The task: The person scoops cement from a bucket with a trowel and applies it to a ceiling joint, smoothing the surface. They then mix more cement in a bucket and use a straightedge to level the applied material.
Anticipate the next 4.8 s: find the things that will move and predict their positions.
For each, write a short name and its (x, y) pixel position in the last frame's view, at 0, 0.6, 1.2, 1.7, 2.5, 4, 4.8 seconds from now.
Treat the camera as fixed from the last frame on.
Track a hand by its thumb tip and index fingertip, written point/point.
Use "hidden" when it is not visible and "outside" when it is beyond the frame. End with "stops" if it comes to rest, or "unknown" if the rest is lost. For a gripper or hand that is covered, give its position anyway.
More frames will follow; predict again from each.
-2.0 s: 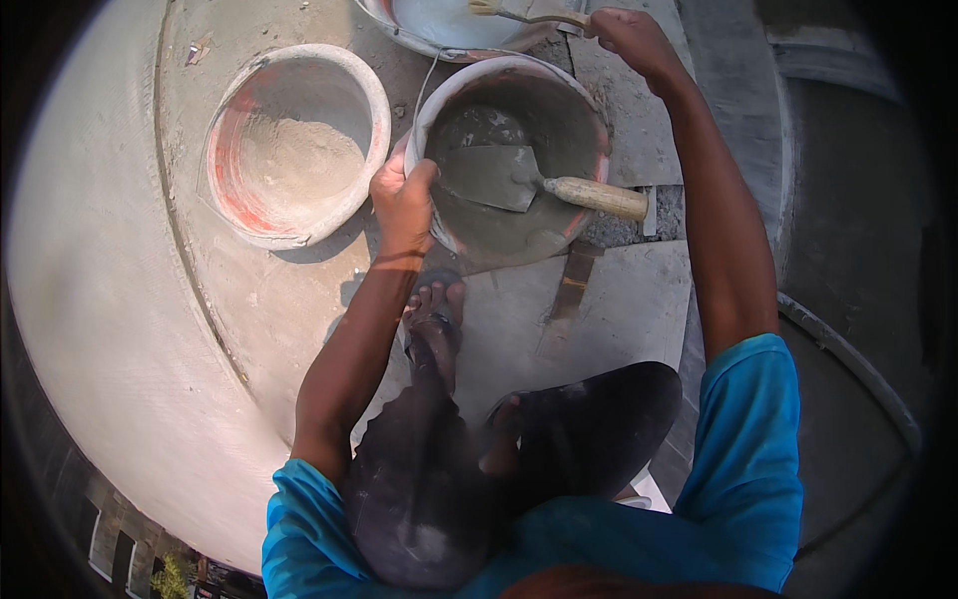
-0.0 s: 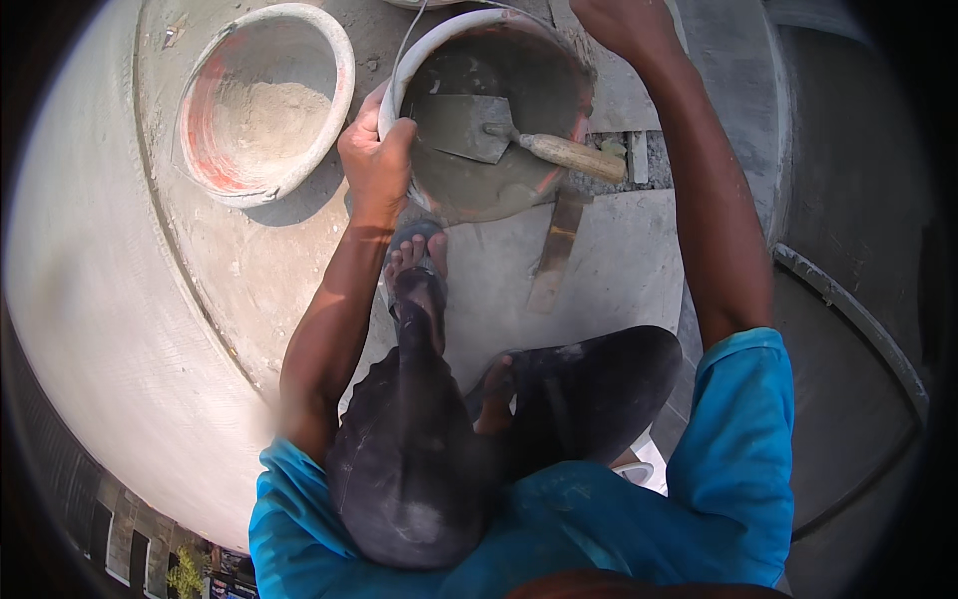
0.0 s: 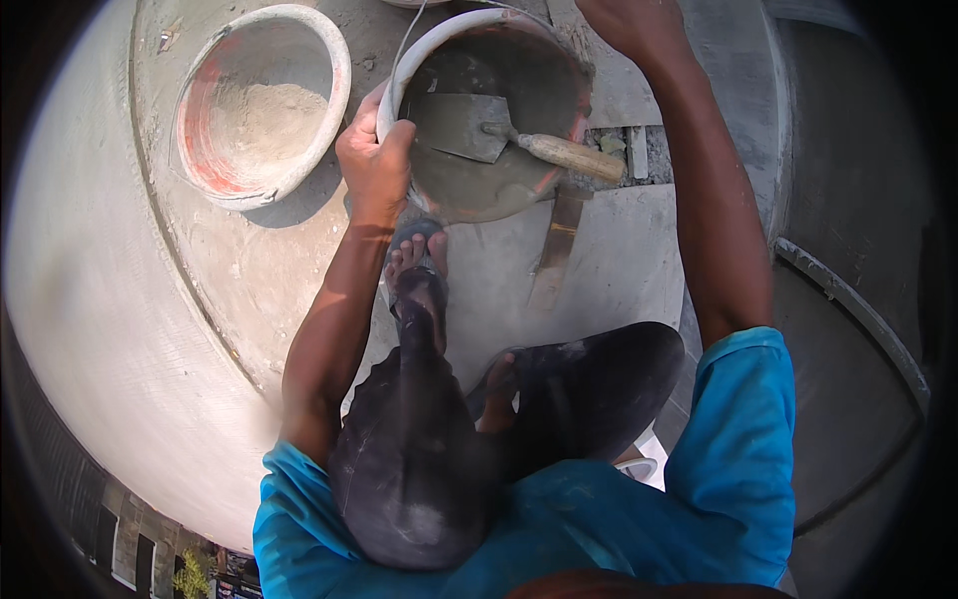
bucket of wet cement: (486, 115) (491, 138) (502, 143) (502, 139) (500, 142) (497, 128) (501, 129)
wooden-handled trowel: (513, 136) (614, 177) (512, 194) (550, 139) (502, 169) (527, 125) (516, 145)
left hand: (406, 123)/(411, 94) (449, 166)/(457, 129) (455, 168)/(466, 132) (445, 158)/(453, 124) (450, 141)/(458, 106) (437, 124)/(442, 84) (449, 131)/(450, 86)
right hand: outside (624, 242)/(634, 217) (522, 208)/(532, 194) (540, 184)/(550, 158) (522, 197)/(529, 176) (540, 172)/(548, 154) (524, 175)/(533, 162)

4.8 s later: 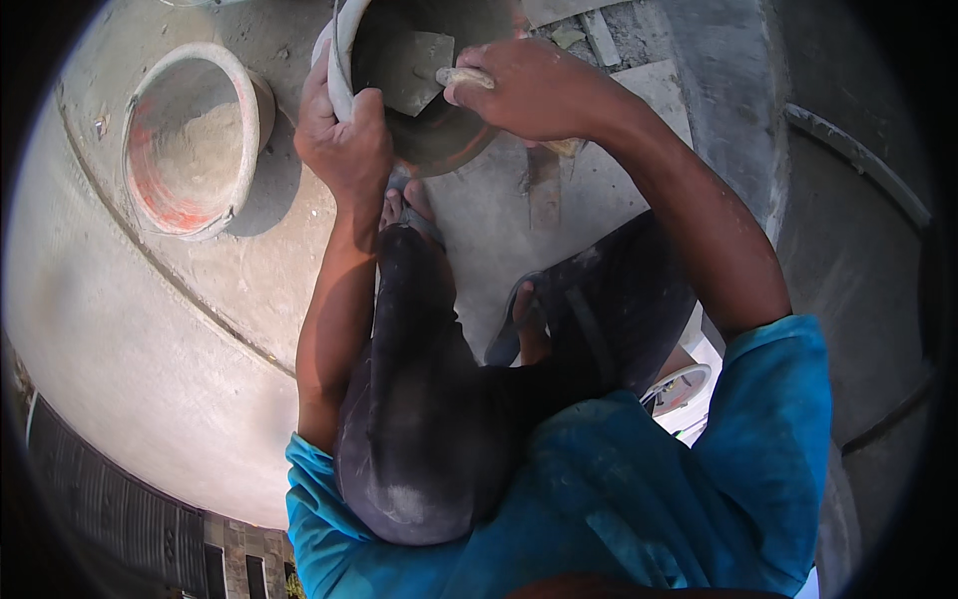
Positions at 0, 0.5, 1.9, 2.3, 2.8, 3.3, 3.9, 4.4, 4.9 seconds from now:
wooden-handled trowel: (446, 76) (443, 97) (461, 94) (476, 83) (528, 47) (478, 33) (502, 76) (474, 51) (474, 51)
bucket of dry cement powder: (193, 141) (193, 141) (193, 141) (193, 141) (205, 144) (182, 157) (173, 164) (177, 172) (177, 172)
left hand: (364, 93)/(348, 50) (352, 89)/(332, 48) (325, 89)/(315, 61) (284, 145)/(300, 135) (238, 206)/(214, 205) (227, 231)/(188, 237) (206, 217)/(192, 219) (235, 83)/(238, 93) outside
right hand: (461, 105)/(474, 87) (479, 116)/(487, 88) (476, 117)/(485, 84) (502, 115)/(514, 83) (568, 125)/(571, 91) (550, 122)/(543, 70) (548, 112)/(552, 87) outside outside

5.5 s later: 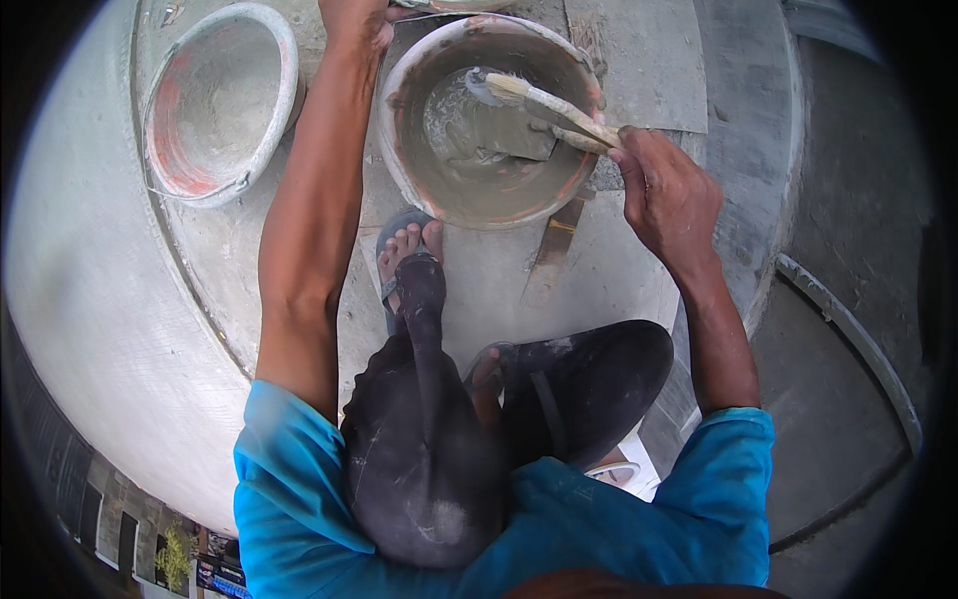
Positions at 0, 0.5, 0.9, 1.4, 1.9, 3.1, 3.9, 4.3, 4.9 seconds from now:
bucket of wet cement: (493, 123) (493, 123) (493, 123) (493, 123) (493, 123) (515, 134) (528, 144) (522, 141) (528, 150)
wooden-handled trowel: (549, 133) (549, 133) (549, 133) (549, 133) (549, 133) (533, 95) (577, 126) (544, 114) (562, 190)
bucket of milky liquid: (449, 4) outside outside outside outside outside stops
wooden-handled paintbrush: (546, 105) outside outside outside outside hidden hidden hidden hidden
left hand: outside outside outside outside outside (470, 178)/(461, 139) (495, 196)/(463, 139) (492, 177)/(473, 136) (499, 198)/(464, 140)
right hand: (626, 146)/(629, 130) outside (596, 12)/(598, 5) outside (583, 2)/(587, 6) (568, 160)/(559, 132) (575, 183)/(587, 166) (553, 174)/(556, 148) (581, 203)/(587, 196)

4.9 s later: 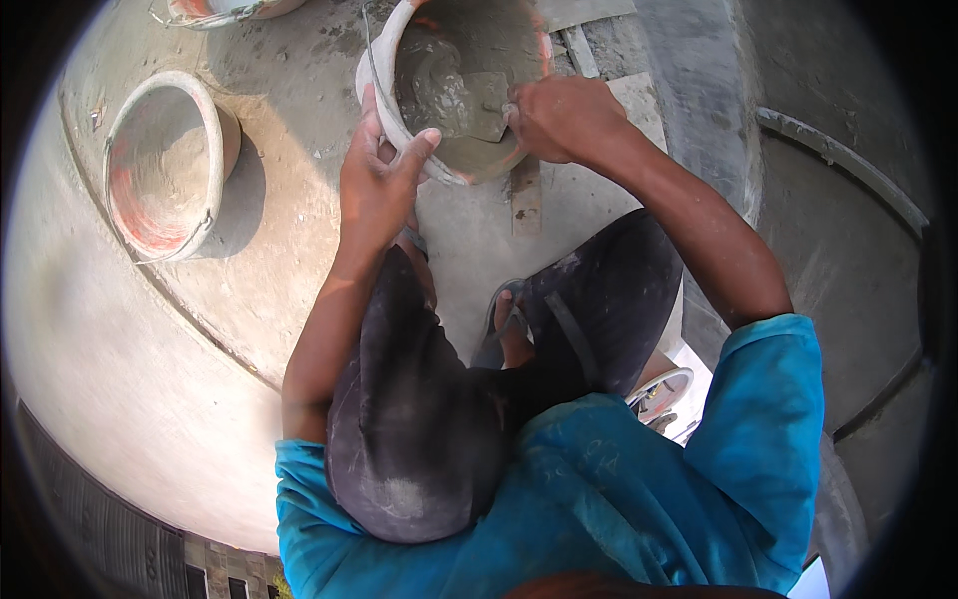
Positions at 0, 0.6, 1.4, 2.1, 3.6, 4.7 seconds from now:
bucket of wet cement: (457, 82) (459, 74) (587, 91) (631, 156) (624, 165) (625, 176)
wooden-handled trowel: (506, 109) (470, 75) (687, 53) (660, 178) (633, 206) (631, 216)
left hand: (434, 134)/(388, 96) (421, 127)/(392, 104) (585, 139)/(548, 55) (572, 204)/(573, 165) (578, 205)/(574, 171) (580, 211)/(583, 176)
right hand: (527, 113)/(532, 106) (437, 91)/(445, 68) (665, 118)/(685, 87) (652, 219)/(647, 201) (650, 223)/(656, 219) (642, 227)/(647, 218)

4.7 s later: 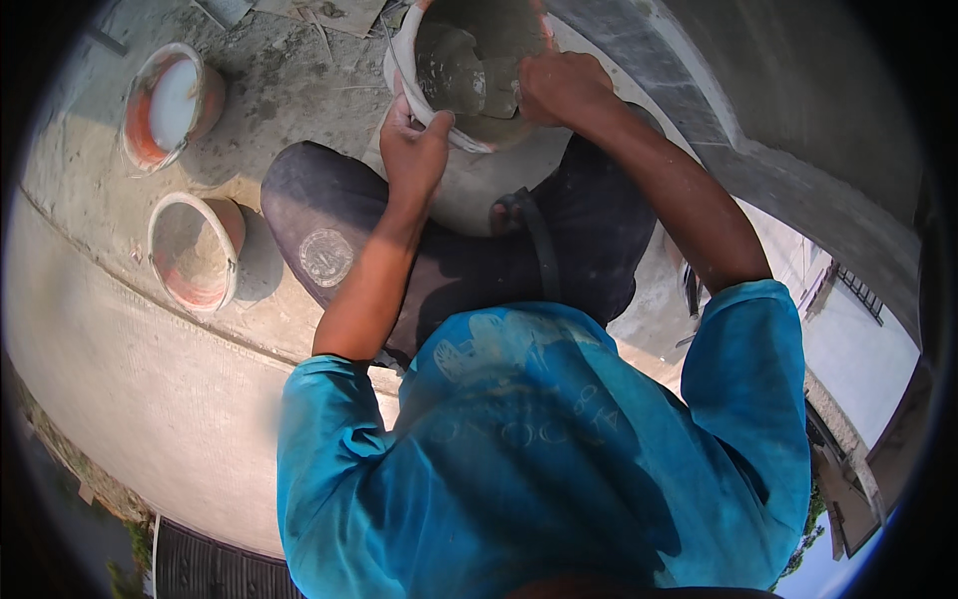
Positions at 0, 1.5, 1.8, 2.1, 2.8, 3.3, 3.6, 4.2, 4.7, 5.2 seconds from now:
bucket of wet cement: (469, 63) (485, 75) (488, 64) (486, 64) (487, 63) (489, 59) (494, 63) (501, 54) (500, 41) (504, 46)
wooden-handled trowel: (513, 87) (528, 31) (517, 52) (509, 56) (517, 18) (535, 56) (551, 47) (556, 48) outside outside
left hand: (446, 113)/(434, 88) (460, 114)/(449, 91) (460, 110)/(448, 85) (462, 114)/(445, 84) (455, 104)/(447, 85) (458, 112)/(440, 81) (459, 115)/(446, 85) (459, 103)/(447, 78) (457, 90)/(444, 68) (461, 92)/(451, 72)
right hand: (531, 89)/(537, 79) (544, 66)/(543, 50) (537, 72)/(539, 58) (530, 79)/(531, 68) (506, 45)/(504, 37) (541, 84)/(541, 78) (544, 83)/(549, 78) (567, 94)/(558, 69) (685, 29)/(692, 19) (695, 18)/(705, 9)

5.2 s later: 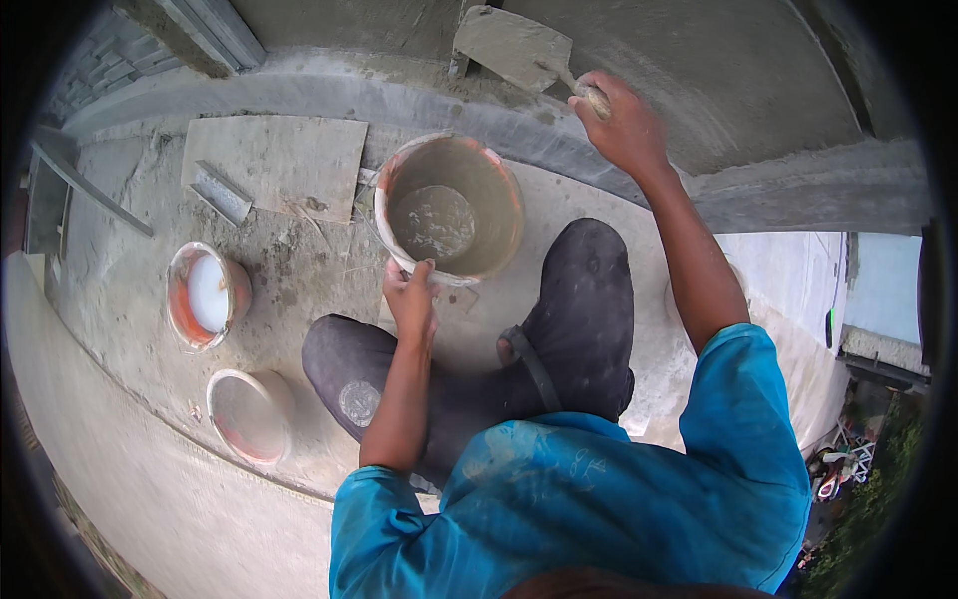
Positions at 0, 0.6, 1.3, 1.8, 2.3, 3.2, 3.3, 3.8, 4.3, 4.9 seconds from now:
wooden-handled trowel: (557, 69) (478, 222) (482, 216) (468, 162) (485, 166) (466, 187) (462, 205) (491, 228) (478, 186) (479, 230)
left hand: (428, 262)/(416, 246) (449, 259)/(434, 237) (445, 262)/(431, 245) stops
right hand: (576, 109)/(582, 92) (498, 228)/(501, 218) (502, 219)/(506, 211) (464, 191)/(465, 184) (495, 197)/(493, 189) (462, 205)/(464, 198) (458, 227)/(458, 219) (506, 218)/(504, 212) (492, 207)/(493, 201) (497, 234)/(495, 227)

